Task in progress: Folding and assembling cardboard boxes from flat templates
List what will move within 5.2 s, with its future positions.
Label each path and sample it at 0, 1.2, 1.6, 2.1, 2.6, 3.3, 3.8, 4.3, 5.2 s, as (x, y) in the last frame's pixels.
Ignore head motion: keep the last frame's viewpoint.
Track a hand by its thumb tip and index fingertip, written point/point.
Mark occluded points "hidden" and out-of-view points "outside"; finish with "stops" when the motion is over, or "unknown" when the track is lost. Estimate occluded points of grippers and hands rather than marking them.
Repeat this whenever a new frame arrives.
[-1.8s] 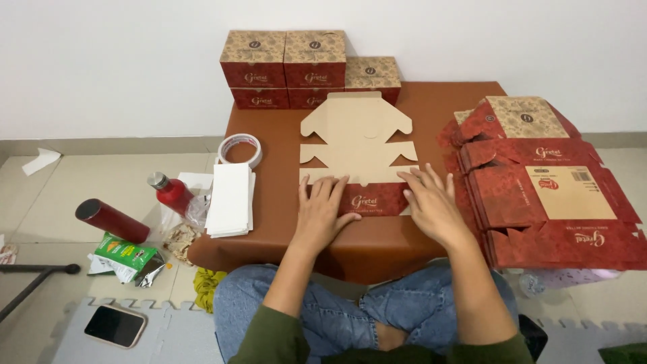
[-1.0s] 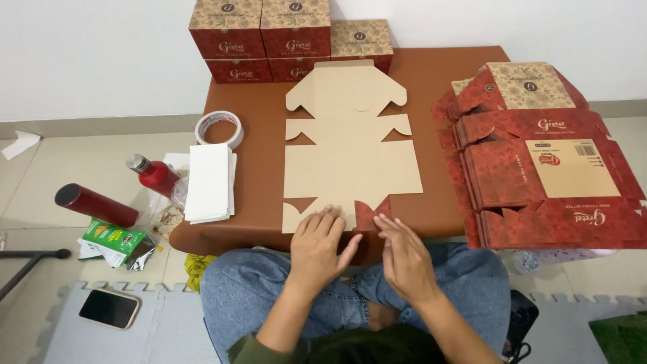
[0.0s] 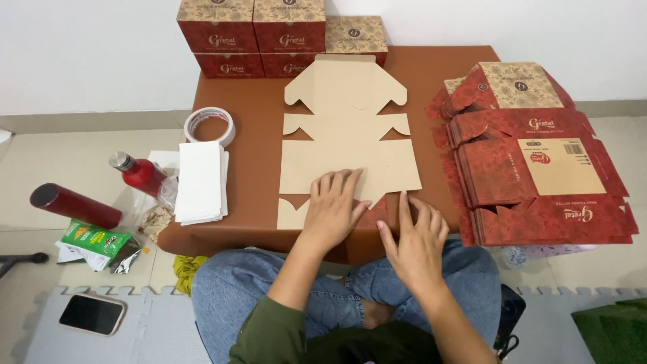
red and tan cardboard box template: (346, 147) (344, 146) (343, 145) (343, 146) (344, 148) (349, 146) (350, 166) (346, 171) (352, 174)
left hand: (369, 203)/(359, 170) (371, 202)/(363, 175) (371, 203)/(363, 175) (372, 204)/(364, 176) (341, 210)/(322, 184) (348, 239)/(339, 208) (336, 237)/(325, 228) (347, 257)/(323, 230) (341, 252)/(333, 219)
right hand: (378, 223)/(401, 196) (376, 158)/(380, 136) (373, 154)/(369, 132) (364, 149)/(369, 132) (375, 219)/(372, 193) (379, 217)/(355, 203) (377, 243)/(357, 228) (376, 255)/(363, 235) (378, 259)/(363, 237)

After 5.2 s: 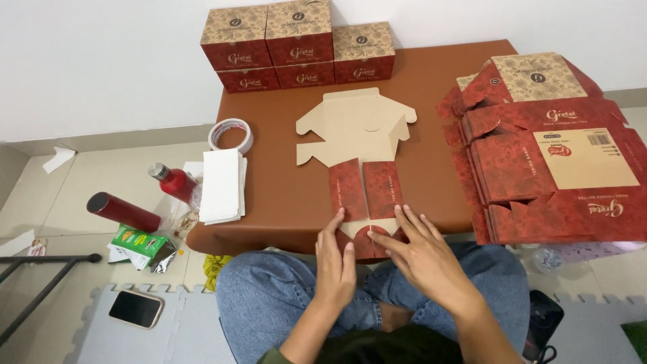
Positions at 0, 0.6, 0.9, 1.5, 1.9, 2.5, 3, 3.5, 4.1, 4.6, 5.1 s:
red and tan cardboard box template: (359, 172) (358, 173) (360, 173) (360, 174) (369, 170) (365, 170) (365, 169) (369, 178) (369, 182) (368, 178) (380, 161)
left hand: (350, 247)/(341, 215) (342, 178)/(335, 169) (343, 180)/(327, 156) (335, 146)/(335, 143) (343, 146)/(326, 138) (342, 148)/(330, 140) (339, 148)/(335, 128) (343, 118)/(334, 100) (334, 120)/(354, 104) (331, 119)/(350, 102) (307, 130)/(310, 115)
right hand: (388, 254)/(373, 233) (389, 253)/(374, 234) (389, 253)/(374, 235) (406, 248)/(375, 226) (420, 143)/(422, 141) (390, 140)/(379, 124) (382, 120)/(372, 102) (379, 112)/(375, 102) (384, 116)/(357, 102) (385, 114)/(375, 97) (433, 138)/(425, 116)

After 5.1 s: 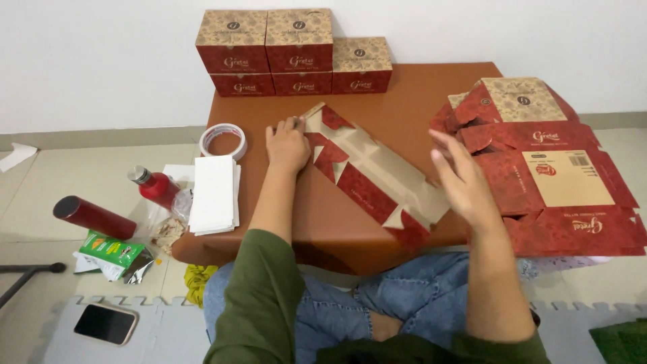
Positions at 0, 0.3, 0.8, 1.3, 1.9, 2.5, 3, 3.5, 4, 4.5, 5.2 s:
red and tan cardboard box template: (372, 172) (358, 158) (353, 160) (352, 157) (359, 167) (362, 182) (370, 195) (382, 190) (383, 189) (374, 186) (380, 191)
left hand: (300, 137)/(303, 122) (275, 155)/(269, 138) (368, 174)/(369, 172) (372, 175)/(373, 179) (373, 206)/(387, 210) (344, 260)/(336, 253) (321, 234)/(317, 237) (341, 234)/(336, 233) (347, 228)/(340, 230) (348, 227)/(340, 233) (351, 229)/(342, 236)
right hand: (435, 155)/(426, 133) (427, 230)/(444, 200) (426, 207)/(421, 204) (403, 189)/(400, 187) (460, 188)/(443, 170) (357, 251)/(348, 229) (363, 224)/(360, 223) (365, 221)/(364, 220) (416, 227)/(415, 204) (389, 225)/(385, 224) (389, 223)/(385, 225)

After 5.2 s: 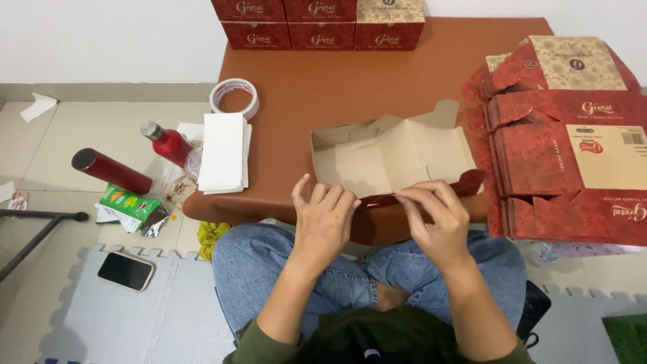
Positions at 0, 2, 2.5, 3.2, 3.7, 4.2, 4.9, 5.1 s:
red and tan cardboard box template: (394, 159) (385, 161) (384, 159) (386, 157) (404, 148) (388, 151) stops
left hand: (360, 198)/(350, 205) (359, 196)/(349, 201) (359, 193)/(350, 198) (388, 211)/(379, 204) (370, 206)/(392, 196) (330, 143)/(334, 139) (357, 167)/(365, 168) (358, 167)/(365, 168)

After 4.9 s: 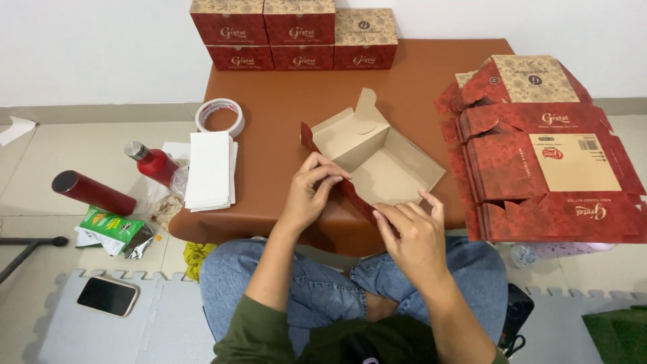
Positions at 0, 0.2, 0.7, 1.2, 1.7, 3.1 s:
left hand: (342, 177)/(349, 177) (343, 177)/(349, 177) (348, 182)/(354, 181) (356, 213)/(359, 185) (229, 189)/(212, 176) (214, 184)/(206, 184)
right hand: (375, 211)/(375, 208) (376, 211)/(375, 208) (380, 210)/(374, 200) (364, 226)/(366, 187) (376, 215)/(367, 205) (371, 214)/(363, 206)

